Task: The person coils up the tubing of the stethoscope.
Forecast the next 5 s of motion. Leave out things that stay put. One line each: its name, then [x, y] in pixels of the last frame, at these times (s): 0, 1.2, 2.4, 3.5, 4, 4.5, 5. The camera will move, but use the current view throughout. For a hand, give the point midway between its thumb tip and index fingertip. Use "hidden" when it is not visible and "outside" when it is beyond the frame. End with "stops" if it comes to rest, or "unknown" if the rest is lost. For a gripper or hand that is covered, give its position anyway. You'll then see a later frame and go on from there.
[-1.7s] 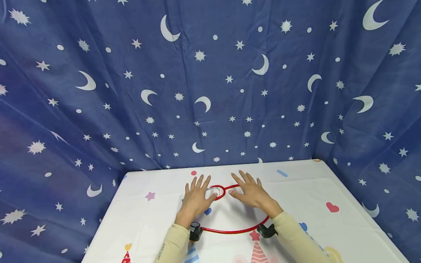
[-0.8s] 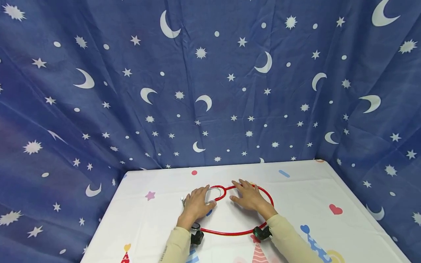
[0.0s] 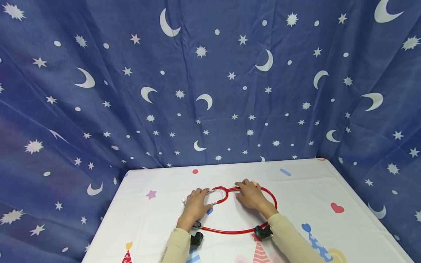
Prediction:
red stethoscope: [228, 200] [230, 191] [229, 195] [244, 212] [245, 213] [233, 201] [222, 194]
left hand: [210, 197] [211, 193] [207, 197] [227, 215] [231, 217] [221, 204] [212, 195]
right hand: [235, 190] [240, 178] [255, 175] [234, 186] [231, 193] [232, 200] [226, 206]

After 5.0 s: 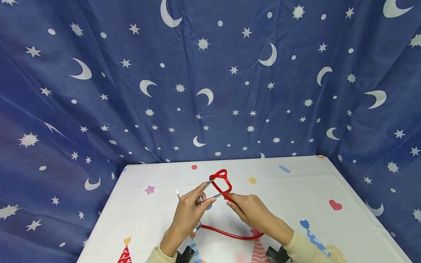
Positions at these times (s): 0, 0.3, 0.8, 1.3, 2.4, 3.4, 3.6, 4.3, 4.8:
red stethoscope: [223, 191] [222, 192] [212, 188] [199, 185] [230, 203] [243, 215] [239, 208] [220, 188] [210, 185]
left hand: [212, 192] [211, 191] [198, 185] [185, 183] [220, 206] [234, 219] [229, 213] [213, 195] [203, 188]
right hand: [226, 203] [224, 204] [231, 209] [240, 209] [240, 192] [232, 185] [232, 188] [232, 199] [234, 211]

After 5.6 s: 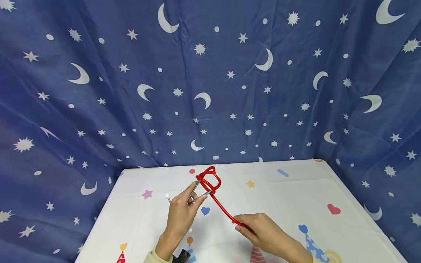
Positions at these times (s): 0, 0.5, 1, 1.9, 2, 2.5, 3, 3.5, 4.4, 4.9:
red stethoscope: [209, 186] [212, 193] [219, 199] [229, 208] [229, 208] [232, 214] [240, 227] [234, 218] [216, 196] [216, 199]
left hand: [202, 189] [206, 195] [213, 202] [221, 209] [222, 210] [225, 215] [232, 228] [228, 221] [212, 203] [211, 202]
right hand: [233, 227] [237, 221] [235, 212] [229, 201] [229, 201] [229, 203] [230, 211] [233, 202] [232, 208] [230, 218]

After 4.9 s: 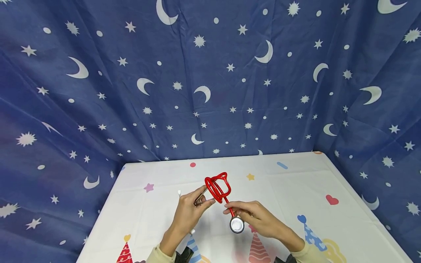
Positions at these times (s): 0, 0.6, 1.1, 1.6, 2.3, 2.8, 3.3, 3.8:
red stethoscope: [217, 191] [222, 190] [226, 190] [229, 187] [227, 186] [227, 189] [227, 191] [226, 192]
left hand: [212, 194] [217, 195] [220, 194] [224, 193] [222, 192] [222, 193] [221, 195] [219, 196]
right hand: [231, 209] [233, 205] [233, 200] [236, 195] [238, 191] [236, 185] [235, 184] [233, 187]

